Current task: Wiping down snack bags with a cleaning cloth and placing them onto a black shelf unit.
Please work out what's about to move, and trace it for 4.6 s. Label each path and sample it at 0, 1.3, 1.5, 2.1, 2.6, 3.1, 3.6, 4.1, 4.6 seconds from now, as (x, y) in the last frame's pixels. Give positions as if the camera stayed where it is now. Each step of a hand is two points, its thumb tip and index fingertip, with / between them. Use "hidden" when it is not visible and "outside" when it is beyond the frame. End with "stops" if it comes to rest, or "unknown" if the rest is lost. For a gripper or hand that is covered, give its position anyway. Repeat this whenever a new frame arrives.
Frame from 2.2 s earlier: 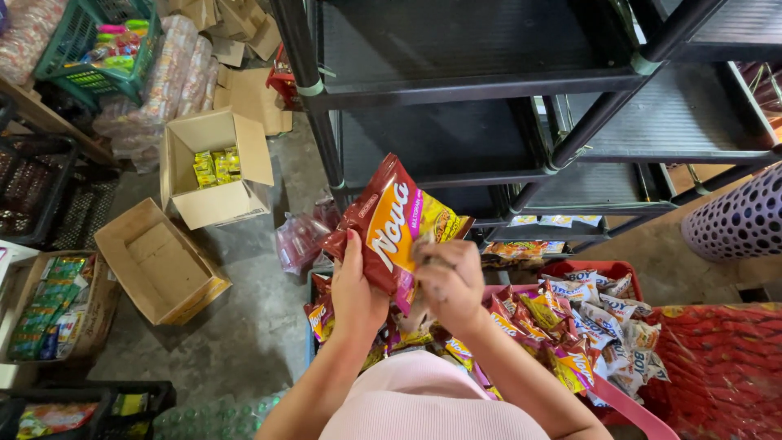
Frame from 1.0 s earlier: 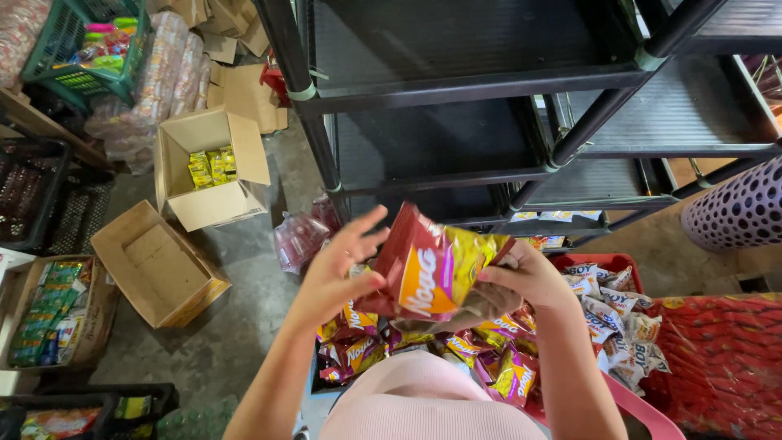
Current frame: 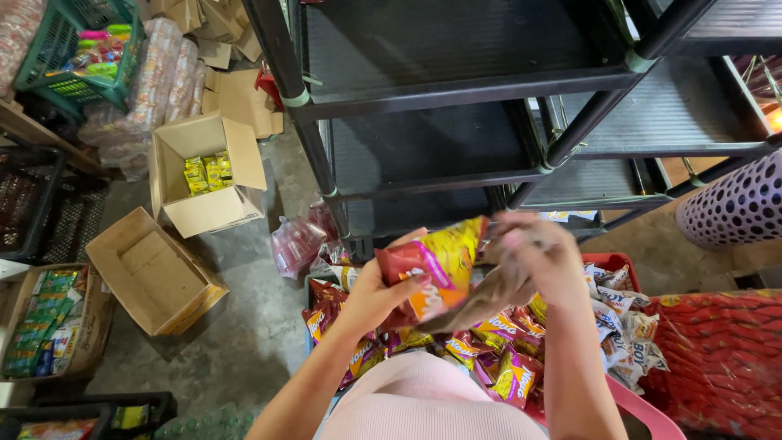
red and yellow Nova snack bag: (430, 269) (420, 268) (466, 315) (470, 310) (433, 286) (417, 234) (434, 247) (420, 241) (442, 260)
brown cleaning cloth: (491, 287) (500, 244) (486, 237) (471, 251) (434, 223) (497, 256) (492, 220) (442, 244) (490, 217)
left hand: (429, 286)/(426, 246) (402, 291)/(401, 244) (446, 327)/(466, 268) (445, 315)/(454, 258) (409, 284)/(401, 254) (414, 247)/(396, 224) (440, 269)/(425, 225) (427, 263)/(418, 224) (443, 279)/(431, 239)
right hand: (498, 236)/(500, 240) (531, 200)/(524, 202) (508, 210)/(493, 209) (508, 278)/(479, 225) (499, 308)/(483, 287) (477, 261)/(507, 236) (476, 221)/(499, 201) (425, 253)/(444, 233) (483, 211)/(497, 196)

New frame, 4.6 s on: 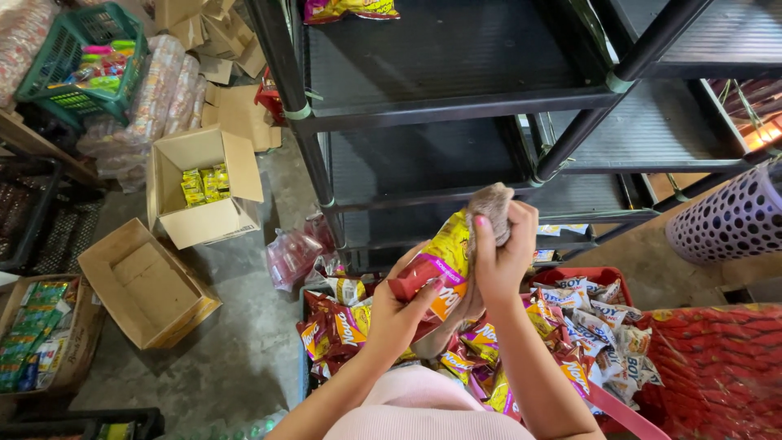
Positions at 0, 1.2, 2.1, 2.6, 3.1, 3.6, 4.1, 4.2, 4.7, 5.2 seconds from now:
red and yellow Nova snack bag: (440, 266) (430, 258) (399, 222) (394, 223) (394, 226) (384, 224) (390, 237) (389, 235) (399, 248) (413, 237)
brown cleaning cloth: (486, 226) (484, 239) (485, 243) (464, 250) (447, 253) (450, 274) (456, 259) (460, 261) (443, 254) (427, 263)
left hand: (441, 285)/(430, 247) (432, 277)/(416, 233) (413, 264)/(396, 234) (416, 264)/(398, 235) (414, 272)/(399, 243) (394, 255)/(382, 237) (401, 264)/(392, 244) (402, 263)/(391, 241) (424, 292)/(413, 273) (418, 301)/(409, 273)
right hand: (480, 220)/(493, 206) (471, 240)/(486, 228) (476, 241)/(491, 226) (456, 249)/(472, 233) (434, 256)/(449, 243) (448, 276)/(460, 264) (450, 247)/(467, 238) (459, 239)/(475, 229) (433, 252)/(445, 243) (419, 279)/(429, 270)

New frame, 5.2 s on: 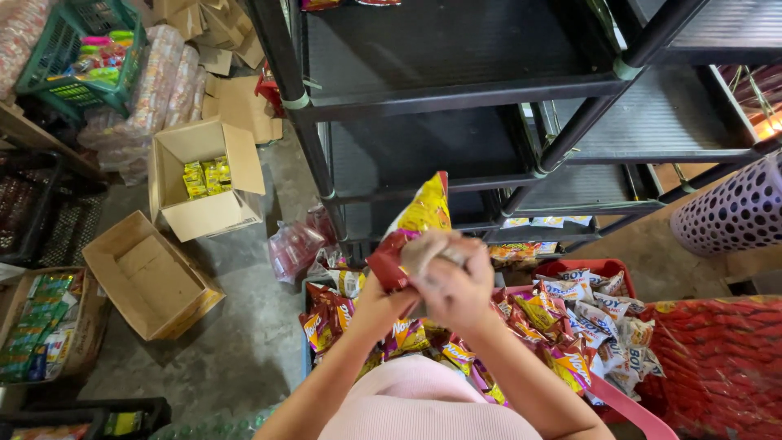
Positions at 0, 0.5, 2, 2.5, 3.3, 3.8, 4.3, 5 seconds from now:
red and yellow Nova snack bag: (413, 229) (422, 262) (416, 232) (434, 238) (419, 236) (422, 255) (422, 245) (416, 231)
brown cleaning cloth: (428, 254) (459, 244) (440, 307) (447, 314) (483, 247) (451, 260) (441, 250) (470, 266)
left hand: (418, 292)/(409, 265) (424, 313)/(414, 276) (432, 290)/(420, 265) (364, 324)/(379, 219) (425, 261)/(406, 215) (430, 274)/(420, 228) (424, 279)/(418, 230) (418, 258)/(400, 219)
right hand: (419, 270)/(430, 261) (452, 226)/(463, 216) (474, 236)/(438, 235) (475, 258)/(456, 240) (482, 236)/(505, 214) (460, 228)/(463, 220) (435, 250)/(442, 243) (489, 220)/(488, 215)

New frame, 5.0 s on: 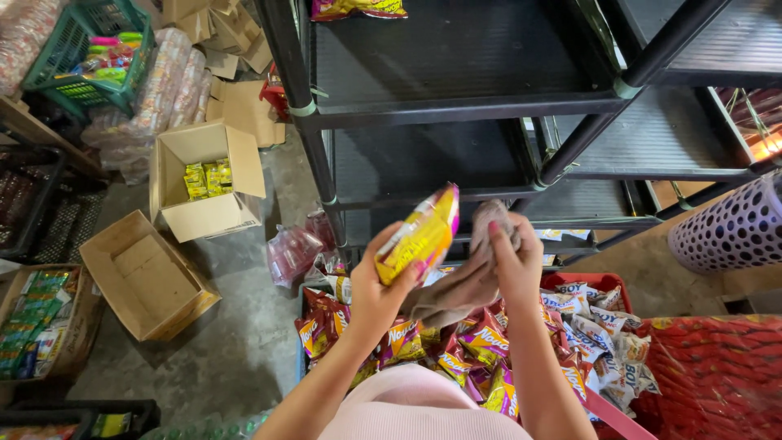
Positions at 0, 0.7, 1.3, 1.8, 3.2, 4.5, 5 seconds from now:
red and yellow Nova snack bag: (418, 238) (429, 223) (427, 265) (431, 234) (413, 250) (400, 235) (409, 232)
brown cleaning cloth: (470, 275) (471, 302) (495, 276) (427, 284) (467, 269) (441, 300) (411, 285)
left hand: (419, 266)/(402, 227) (460, 300)/(441, 241) (410, 261)/(400, 231) (416, 275)/(413, 230) (400, 264)/(385, 241) (351, 238)/(371, 233) (363, 237)/(383, 231)
right hand: (490, 230)/(490, 225) (468, 267)/(465, 238) (496, 236)/(506, 246) (422, 254)/(427, 246) (481, 216)/(489, 214) (450, 255)/(456, 266) (408, 303)/(410, 299)

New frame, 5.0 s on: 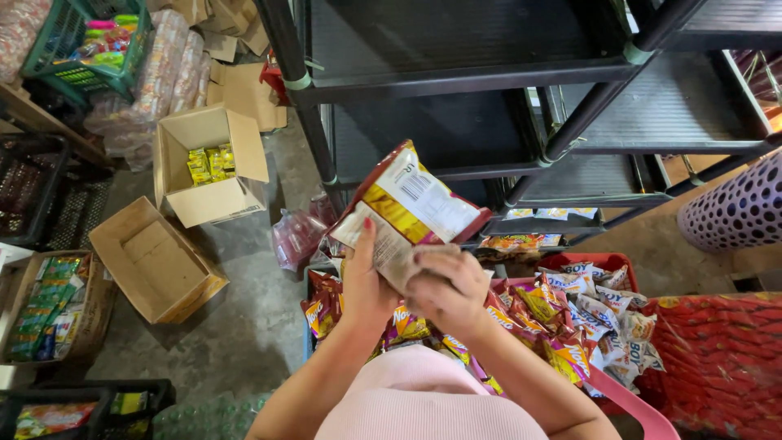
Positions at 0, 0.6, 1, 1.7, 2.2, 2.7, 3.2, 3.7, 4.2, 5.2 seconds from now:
red and yellow Nova snack bag: (408, 214) (413, 236) (462, 216) outside outside outside outside outside outside outside
brown cleaning cloth: (409, 266) (471, 278) (524, 259) (510, 144) (522, 85) (501, 102) (498, 104) (495, 104) (500, 109) (502, 110)
left hand: (361, 218)/(382, 213) (344, 215)/(382, 215) (373, 173)/(436, 200) (415, 38)/(395, 5) outside outside outside outside outside (431, 5)/outside
right hand: (406, 284)/(409, 280) (469, 235)/(492, 179) (484, 200)/(485, 153) (500, 48)/(488, 24) outside outside outside outside outside outside

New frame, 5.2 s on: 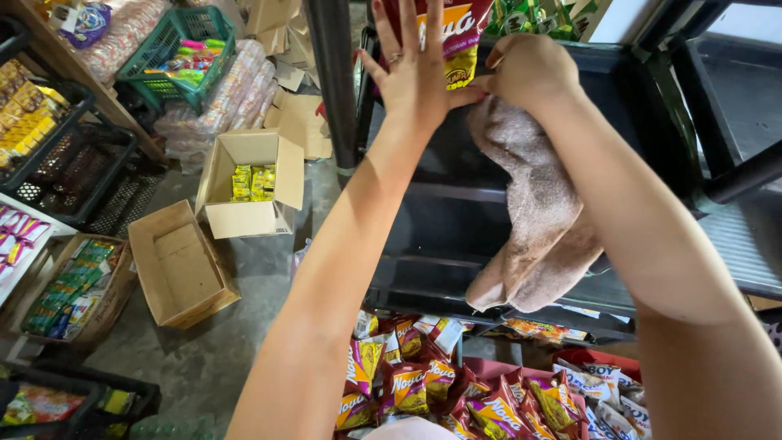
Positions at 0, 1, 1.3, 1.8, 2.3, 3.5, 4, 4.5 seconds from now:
red and yellow Nova snack bag: (452, 39) hidden hidden hidden hidden (408, 133) stops
brown cleaning cloth: (535, 208) outside outside (390, 431) (398, 396) (408, 437) outside (367, 393)
red and yellow Nova snack bag: (363, 363) (363, 363) (363, 363) (352, 363) (353, 338) (328, 412) (336, 402) (341, 387)
left hand: (481, 96)/outside (337, 407)/(342, 381) (349, 397)/(351, 375) (350, 393)/(349, 377) (346, 367)/(328, 350) outside/(321, 373) (325, 376)/(330, 352) (357, 379)/(357, 351)
right hand: (478, 89)/(498, 70) outside (417, 419)/(414, 394) (352, 392)/(370, 375) (354, 360)/(377, 352) (407, 372)/(402, 375) (429, 401)/(416, 394) (359, 396)/(383, 350)

